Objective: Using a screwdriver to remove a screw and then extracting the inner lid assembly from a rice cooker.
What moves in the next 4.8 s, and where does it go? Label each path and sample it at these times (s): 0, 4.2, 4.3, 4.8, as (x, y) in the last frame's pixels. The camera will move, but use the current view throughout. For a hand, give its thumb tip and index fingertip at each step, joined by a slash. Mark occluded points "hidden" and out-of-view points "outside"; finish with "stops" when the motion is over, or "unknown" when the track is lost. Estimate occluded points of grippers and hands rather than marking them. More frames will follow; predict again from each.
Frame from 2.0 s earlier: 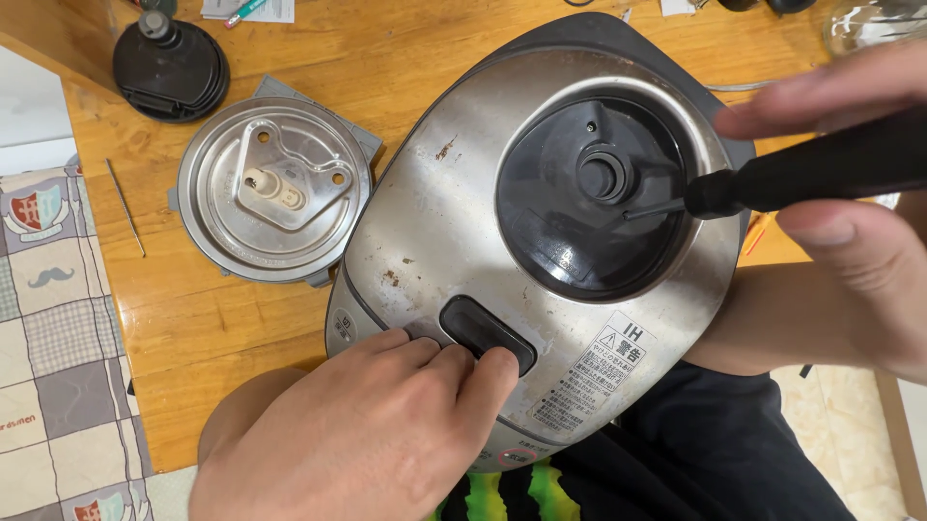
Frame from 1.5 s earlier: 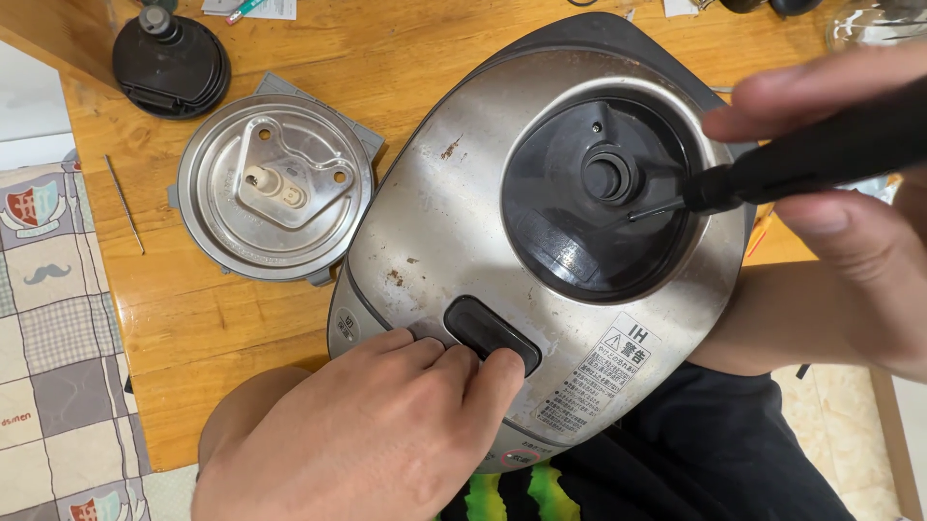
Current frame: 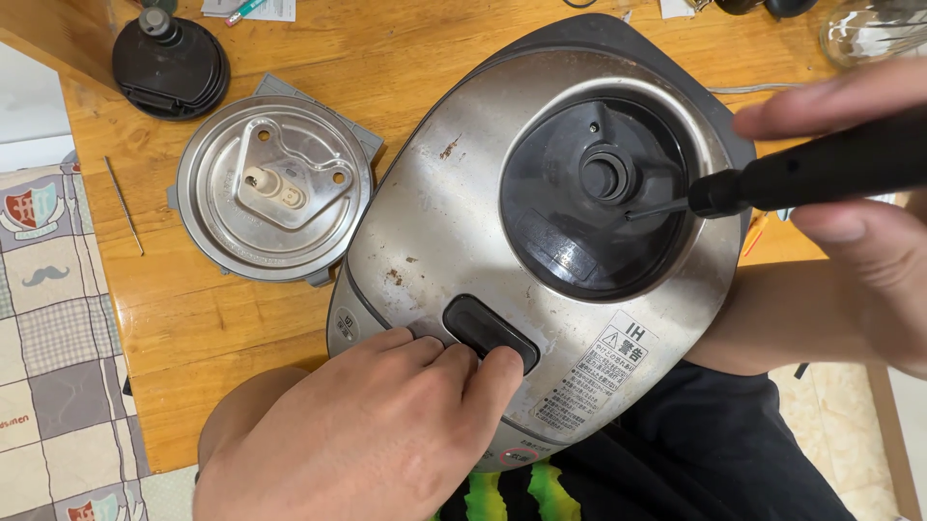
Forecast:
black-handled screwdriver: (789, 177) hidden (790, 175) (786, 158)
left hand: (435, 411)/(471, 391) (439, 408)/(482, 371) (433, 413)/(475, 381) (433, 414)/(467, 397)

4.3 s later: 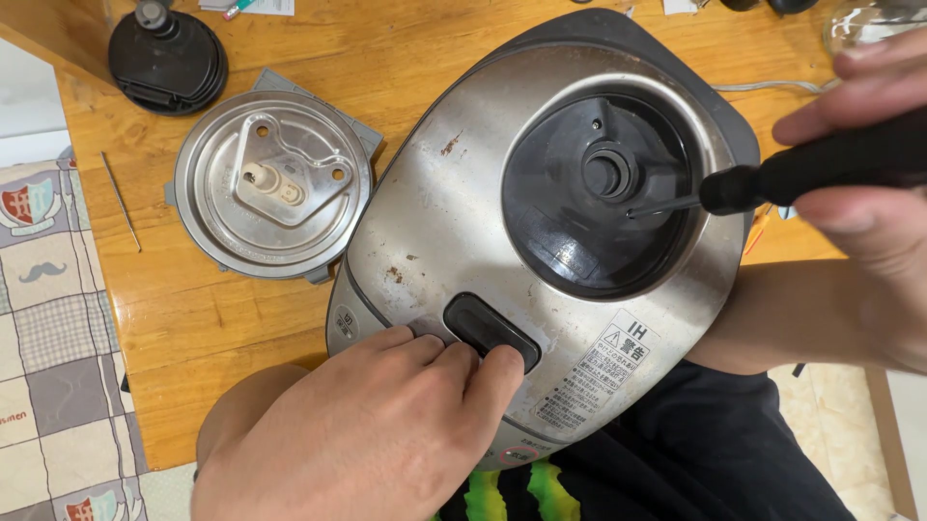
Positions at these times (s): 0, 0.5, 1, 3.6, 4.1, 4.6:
left hand: (433, 412)/(476, 380) (433, 413)/(468, 396) (432, 410)/(465, 401) (433, 414)/(474, 386) (434, 409)/(481, 372) (428, 412)/(470, 392)
right hand: (815, 190)/(807, 124) (817, 176)/(811, 81) (794, 192)/(790, 130) (820, 208)/(807, 115) unknown

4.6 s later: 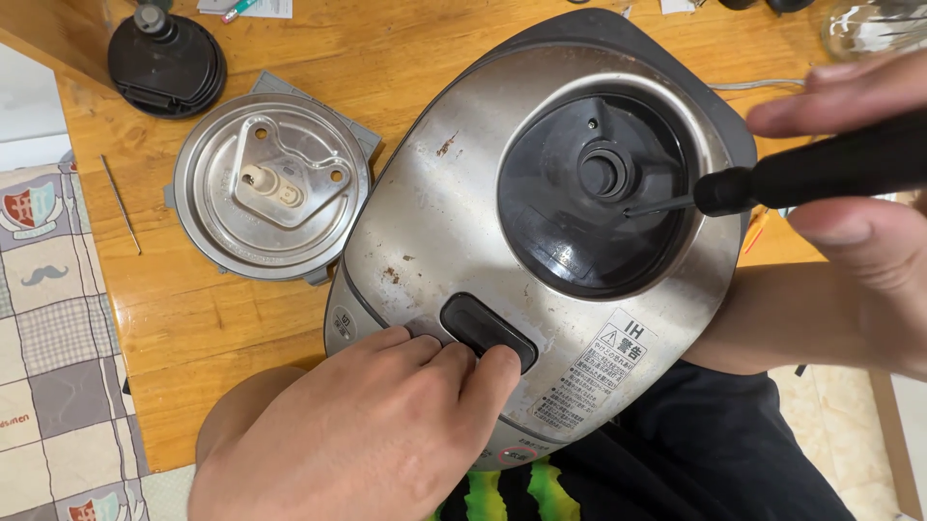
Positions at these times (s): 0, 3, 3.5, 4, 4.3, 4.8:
black-handled screwdriver: (791, 177) hidden hidden (889, 118) (907, 221) (726, 308)
round black and silver steam vent cap: (167, 65) (167, 65) (188, 58) (110, 7) hidden (604, 223)
left hand: (426, 412)/(468, 391) outside/(116, 38) (174, 42)/(181, 19) (34, 20)/(24, 16) (153, 16)/(63, 57) (516, 191)/(544, 113)

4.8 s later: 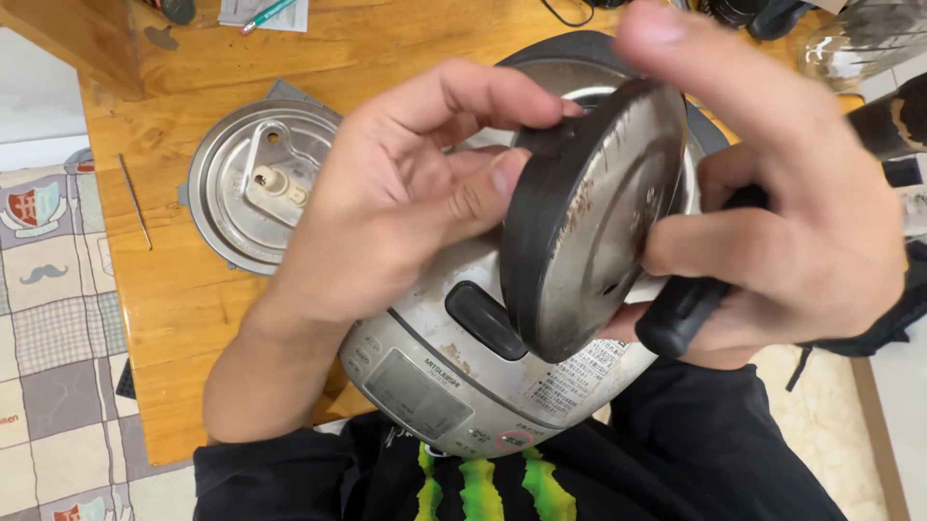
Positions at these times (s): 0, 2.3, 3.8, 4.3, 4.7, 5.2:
black-handled screwdriver: (702, 282) (575, 86) hidden hidden hidden hidden
round black and silver steam vent cap: (597, 217) (608, 192) hidden hidden hidden hidden
silver rice cooker with hinged lid: (500, 297) (500, 297) (500, 297) (500, 297) (521, 300) (516, 249)
left hand: (522, 174)/(545, 111) (431, 238)/(411, 167) (355, 252)/(361, 202) (425, 327)/(387, 339) (425, 340)/(377, 349) (253, 132)/(219, 140)
right hand: (626, 322)/(649, 238) (510, 27)/(573, 83) unknown

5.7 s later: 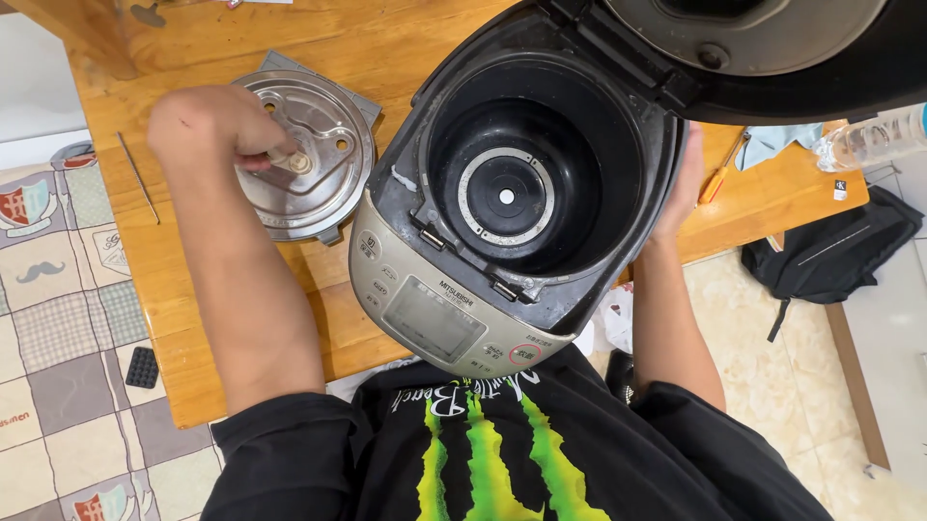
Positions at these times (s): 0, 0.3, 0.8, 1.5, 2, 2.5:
round metal inner lid assembly: (297, 156) (290, 151) (214, 99) (414, 93) (523, 120) (658, 159)
silver rice cooker with hinged lid: (510, 211) (514, 209) (516, 208) (503, 268) stops
left hand: (283, 159)/(256, 162) (283, 149)/(269, 154) (204, 96)/(178, 87) (350, 45)/(371, 63) (485, 137)/(458, 61) (557, 123)/outside
right hand: (698, 135)/(665, 149) (750, 132)/(701, 103) (770, 99)/(699, 79) (611, 202)/(622, 103) (666, 99)/(609, 80) (689, 239)/(567, 167)

